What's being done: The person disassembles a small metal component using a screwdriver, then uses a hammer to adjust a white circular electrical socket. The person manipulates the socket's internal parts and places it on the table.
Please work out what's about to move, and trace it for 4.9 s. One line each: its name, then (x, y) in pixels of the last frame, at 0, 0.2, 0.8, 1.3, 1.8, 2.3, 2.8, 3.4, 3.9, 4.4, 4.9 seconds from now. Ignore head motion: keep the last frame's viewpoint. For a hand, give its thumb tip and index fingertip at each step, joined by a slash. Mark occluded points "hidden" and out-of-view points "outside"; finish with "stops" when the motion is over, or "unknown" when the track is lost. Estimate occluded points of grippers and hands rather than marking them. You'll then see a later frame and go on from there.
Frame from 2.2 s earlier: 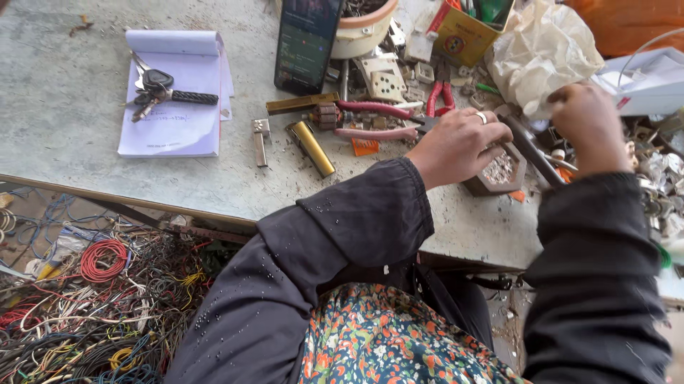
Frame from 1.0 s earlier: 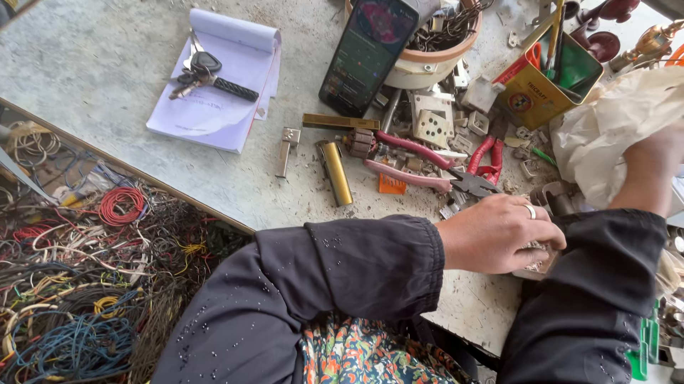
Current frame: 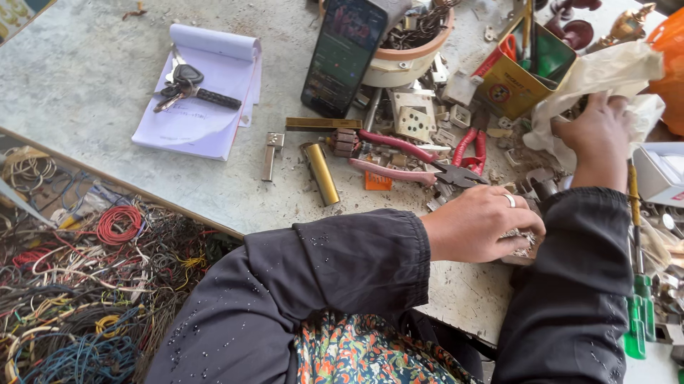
white plastic bag: (593, 91) (607, 96) (596, 111) (596, 111) (586, 109) (591, 110) (587, 114) (607, 102) (589, 123) stops
round white electrical socket: hidden hidden hidden hidden hidden hidden hidden hidden outside (486, 334) outside
left hand: (527, 247)/(536, 234) (526, 247)/(537, 234) (516, 243)/(530, 229) (519, 240)/(538, 228) (521, 243)/(538, 232) (524, 242)/(538, 231) (525, 244)/(541, 233) (528, 240)/(545, 225) (546, 218)/(560, 179) (475, 297)/(525, 303) (371, 332)/(432, 362)
right hand: (557, 124)/(597, 99) (565, 122)/(610, 112) (670, 111)/outside (683, 103)/outside (559, 104)/(564, 92) (556, 132)/(577, 114) (585, 111)/(593, 102) (625, 89)/(638, 81) outside (525, 333)/(526, 319) outside

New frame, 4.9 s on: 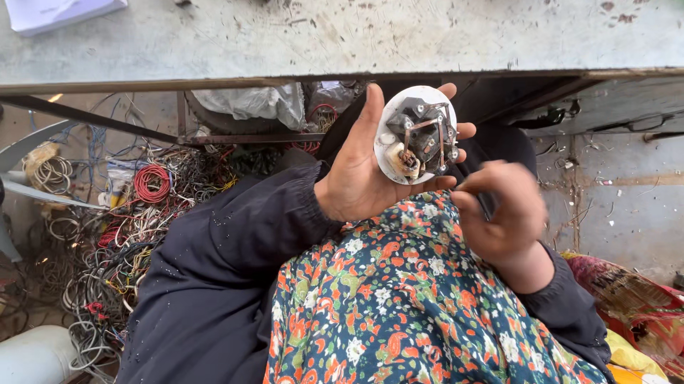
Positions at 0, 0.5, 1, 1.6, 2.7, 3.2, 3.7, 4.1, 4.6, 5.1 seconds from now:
round white electrical socket: (416, 135) (396, 127) (368, 120) (359, 125) (384, 145) (376, 136) (378, 135) (382, 137) (388, 142) (384, 138)
green-handled screwdriver: hidden hidden hidden outside (451, 138) (455, 134) (452, 136) (452, 139) (448, 144) (453, 145)
left hand: (367, 84)/(450, 90) (355, 80)/(430, 76) (337, 77)/(395, 62) (335, 84)/(394, 67) (382, 135)/(421, 96) (376, 125)/(418, 92) (382, 124)/(420, 94) (384, 126)/(419, 97) (394, 136)/(425, 101) (389, 131)/(422, 98)
right hand: (454, 180)/(464, 167) (457, 185)/(447, 167) outside outside (459, 160)/(447, 140) (459, 159)/(448, 135) (459, 160)/(445, 137) (463, 161)/(448, 135) (458, 165)/(442, 140) (466, 163)/(443, 144)

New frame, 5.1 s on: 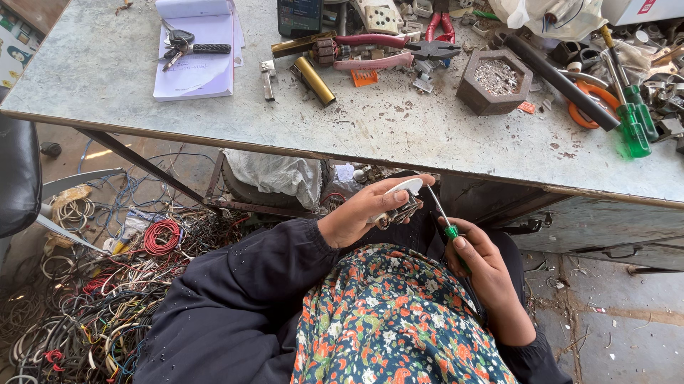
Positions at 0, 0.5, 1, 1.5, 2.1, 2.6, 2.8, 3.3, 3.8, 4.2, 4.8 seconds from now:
round white electrical socket: (399, 203) (399, 202) (398, 204) (399, 206) (418, 221) (423, 243) (428, 260) (427, 274) (427, 271) (423, 246) (389, 193)
green-handled screwdriver: (450, 228) (451, 229) (451, 228) (448, 228) (445, 250) (465, 235) (464, 239) (461, 257) (460, 251) (465, 223) (450, 236)
left hand: (404, 195)/(428, 181) (405, 193)/(430, 182) (405, 196)/(427, 183) (405, 198)/(429, 187) (421, 229)/(440, 208) (426, 255)/(445, 236) (431, 269)/(447, 257) (431, 281)/(447, 279) (432, 278)/(446, 270) (427, 251)/(445, 243) (372, 160)/(414, 165)
right hand: (459, 238)/(442, 223) (463, 237)/(443, 222) (463, 236)/(442, 223) (459, 235)/(438, 225) (449, 236)/(437, 232) (485, 226)/(480, 222) (479, 229)/(475, 225) (514, 224)/(501, 223) (506, 222)/(489, 219) (465, 229)/(458, 213) (460, 242)/(444, 223)

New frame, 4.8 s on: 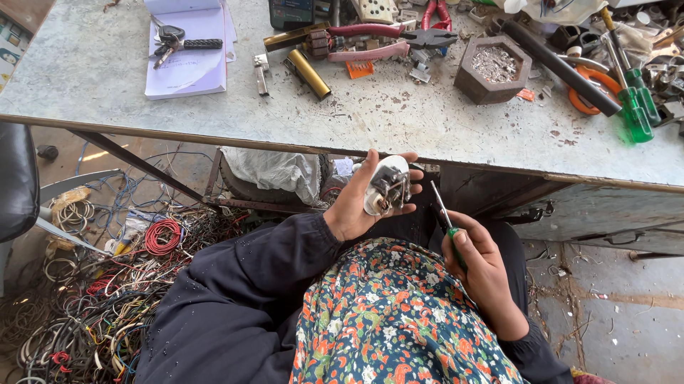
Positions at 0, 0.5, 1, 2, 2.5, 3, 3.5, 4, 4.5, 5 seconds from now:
green-handled screwdriver: (451, 228) (449, 235) (430, 249) (420, 249) (420, 249) (421, 251) (422, 250) (420, 253) (414, 244) (413, 243)
left hand: (370, 152)/(413, 157) (368, 151)/(410, 153) (371, 154)/(414, 159) (380, 161)/(405, 157) (391, 170)/(408, 160) (394, 174)/(409, 158) (394, 171)/(413, 163) (399, 182)/(414, 170) stops
right hand: (461, 233)/(445, 215) (451, 249)/(444, 222) (436, 257)/(420, 234) (421, 260)/(411, 236) (421, 262)/(414, 237) (424, 262)/(414, 241) (423, 261)/(412, 240) (418, 265)/(408, 240) (421, 265)/(410, 233) (420, 262)/(412, 232)

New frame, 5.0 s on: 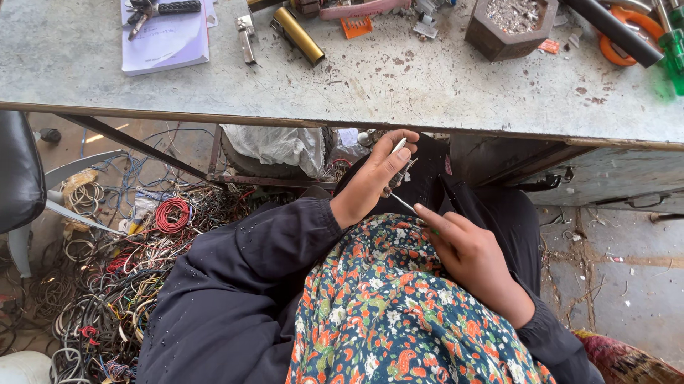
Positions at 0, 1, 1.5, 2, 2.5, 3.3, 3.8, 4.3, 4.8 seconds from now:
round white electrical socket: (399, 165) (398, 163) (398, 168) (393, 165) (397, 169) (386, 158) (385, 160) (397, 173) (391, 168)
green-handled screwdriver: (420, 215) (418, 216) (428, 222) (452, 216) (444, 218) (445, 218) (441, 221) (440, 226) (437, 227)
left hand: (402, 152)/(416, 137) (401, 154)/(414, 136) (403, 152)/(419, 137) (372, 122)/(427, 134) (374, 124)/(429, 139) (354, 114)/(415, 125) (348, 116)/(404, 130) (370, 131)/(415, 139) (367, 145)/(407, 128)
right hand: (429, 234)/(419, 204) (428, 237)/(417, 206) (430, 233)/(422, 208) (448, 230)/(447, 202) (440, 230)/(438, 203) (441, 229)/(441, 202) (437, 233)/(436, 205) (436, 235)/(432, 208) (433, 238)/(428, 213)

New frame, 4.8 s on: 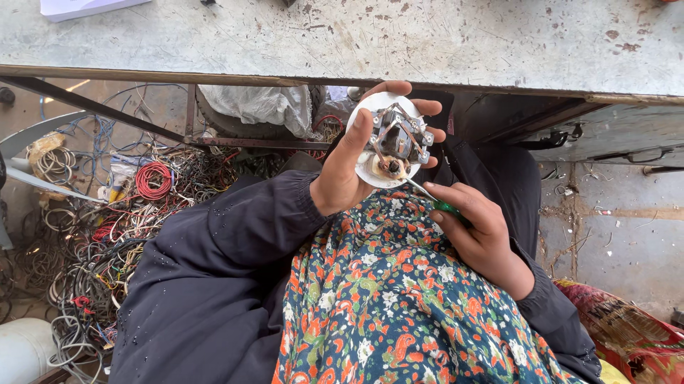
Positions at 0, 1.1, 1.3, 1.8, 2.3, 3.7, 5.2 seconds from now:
round white electrical socket: (388, 140) (406, 178) (408, 179) (418, 162) (428, 159) (418, 163) (502, 184)
green-handled screwdriver: (437, 203) (445, 189) (447, 188) (451, 186) (456, 190) (469, 180) (566, 182)
left hand: (359, 112)/(407, 89) (419, 149)/(430, 195) (421, 159)/(409, 165) (430, 172)/(411, 135) (425, 155)/(439, 132) (405, 135)/(443, 147) (307, 309)/(302, 308)
right hand: (433, 214)/(428, 188) (423, 196)/(421, 186) (425, 194)/(422, 187) (428, 190)/(426, 187) (432, 188)/(433, 186) (434, 194)/(462, 154) (527, 211)/(543, 149)

